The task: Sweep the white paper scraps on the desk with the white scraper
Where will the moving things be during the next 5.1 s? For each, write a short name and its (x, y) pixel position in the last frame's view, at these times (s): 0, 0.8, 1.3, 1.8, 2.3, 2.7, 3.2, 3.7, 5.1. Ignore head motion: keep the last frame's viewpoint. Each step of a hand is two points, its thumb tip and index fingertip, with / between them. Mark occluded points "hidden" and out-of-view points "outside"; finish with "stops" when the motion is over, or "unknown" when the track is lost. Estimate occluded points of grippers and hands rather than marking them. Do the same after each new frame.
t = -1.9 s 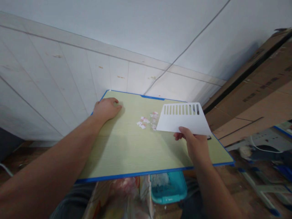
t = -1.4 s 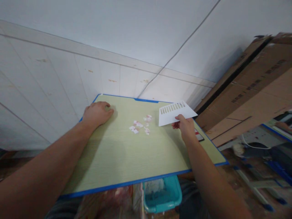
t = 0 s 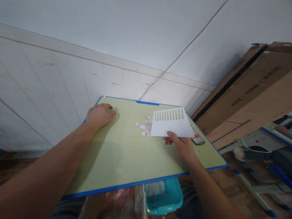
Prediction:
white slotted plastic scraper: (170, 123) (175, 128) (174, 132) (176, 138) (176, 139) (175, 140) (177, 146) (178, 145) (165, 118)
small narrow white paper scrap: (149, 136) (153, 144) (153, 149) (155, 157) (155, 159) (156, 160) (161, 172) (163, 173) hidden
right hand: (166, 131)/(166, 137) (170, 136)/(170, 142) (172, 140)/(172, 148) (173, 144)/(176, 158) (175, 146)/(177, 161) (174, 147)/(177, 161) (177, 152)/(180, 163) (179, 153)/(180, 160) (160, 125)/(160, 128)

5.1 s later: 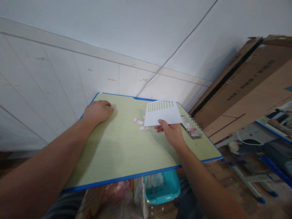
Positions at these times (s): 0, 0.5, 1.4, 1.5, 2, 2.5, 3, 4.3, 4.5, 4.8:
white slotted plastic scraper: (162, 113) (166, 114) (165, 117) (167, 116) (166, 116) (165, 117) (166, 125) (170, 136) stops
square white paper scrap: (141, 128) (141, 128) (145, 131) (147, 129) (144, 135) (144, 135) (146, 143) (155, 162) (156, 165) (157, 166)
right hand: (157, 120)/(158, 123) (160, 121)/(161, 123) (163, 124)/(162, 128) (163, 123)/(163, 127) (162, 124)/(161, 128) (161, 126)/(162, 130) (164, 133)/(164, 141) (171, 143)/(174, 149) (172, 144)/(174, 148) (172, 145)/(173, 147)

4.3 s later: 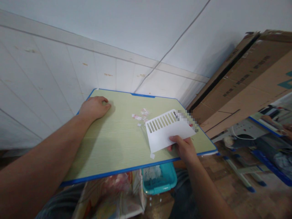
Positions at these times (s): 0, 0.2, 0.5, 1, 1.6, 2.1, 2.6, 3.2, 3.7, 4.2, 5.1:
white slotted plastic scraper: (167, 131) (167, 131) (167, 132) (166, 135) (158, 116) (157, 121) (156, 124) (157, 131) (155, 131) (153, 137) (166, 117)
tiny white paper scrap: (139, 125) (139, 125) (139, 125) (139, 125) (139, 125) hidden hidden hidden (132, 159) hidden hidden
right hand: (168, 137)/(171, 143) (169, 138)/(171, 142) (169, 139)/(170, 141) (170, 140)/(170, 140) (154, 124)/(155, 129) (152, 127)/(154, 133) (152, 132)/(152, 142) (155, 139)/(156, 149) (152, 141)/(154, 151) (152, 143)/(155, 154) (160, 123)/(162, 128)

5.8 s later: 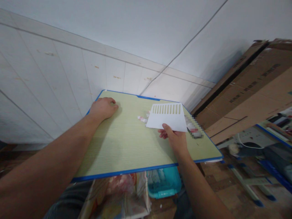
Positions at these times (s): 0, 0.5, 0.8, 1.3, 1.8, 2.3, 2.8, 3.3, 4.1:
white slotted plastic scraper: (167, 117) (165, 120) (162, 122) (156, 130) (158, 136) (158, 139) (156, 143) (160, 138) (162, 138)
right hand: (161, 124)/(161, 130) (160, 126)/(162, 132) (158, 129)/(160, 135) (153, 137)/(155, 147) (157, 142)/(160, 152) (157, 146)/(161, 154) (157, 150)/(159, 156) (161, 146)/(162, 157) (162, 144)/(162, 153)

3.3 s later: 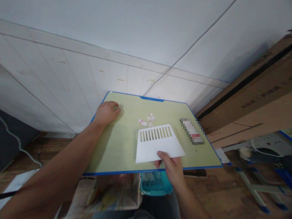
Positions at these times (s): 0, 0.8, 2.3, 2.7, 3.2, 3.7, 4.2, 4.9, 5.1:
white slotted plastic scraper: (158, 144) (160, 143) (172, 110) (157, 111) (159, 114) (163, 120) (168, 121) stops
left hand: (118, 109)/(118, 107) (118, 109)/(118, 107) (120, 110)/(121, 110) (119, 110)/(120, 110) (118, 111)/(119, 112) (118, 112)/(119, 112) (120, 111)/(120, 111) stops
right hand: (157, 151)/(158, 162) (159, 150)/(159, 158) (169, 114)/(170, 116) (158, 113)/(160, 114) (156, 117)/(157, 122) (157, 124)/(157, 132) (161, 126)/(161, 132) stops

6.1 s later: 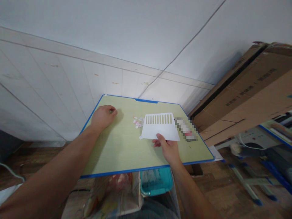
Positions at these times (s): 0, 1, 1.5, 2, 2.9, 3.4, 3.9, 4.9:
white slotted plastic scraper: (160, 127) (170, 132) (170, 133) (173, 137) (172, 144) (173, 144) (171, 137) (159, 144)
square white paper scrap: (141, 137) (149, 147) (150, 146) (152, 152) (158, 167) (159, 167) hidden hidden
right hand: (157, 132)/(157, 139) (168, 138)/(167, 144) (168, 138)/(168, 145) (171, 142)/(171, 150) (172, 150)/(175, 155) (175, 150)/(177, 152) (168, 142)/(168, 149) (156, 151)/(157, 162)

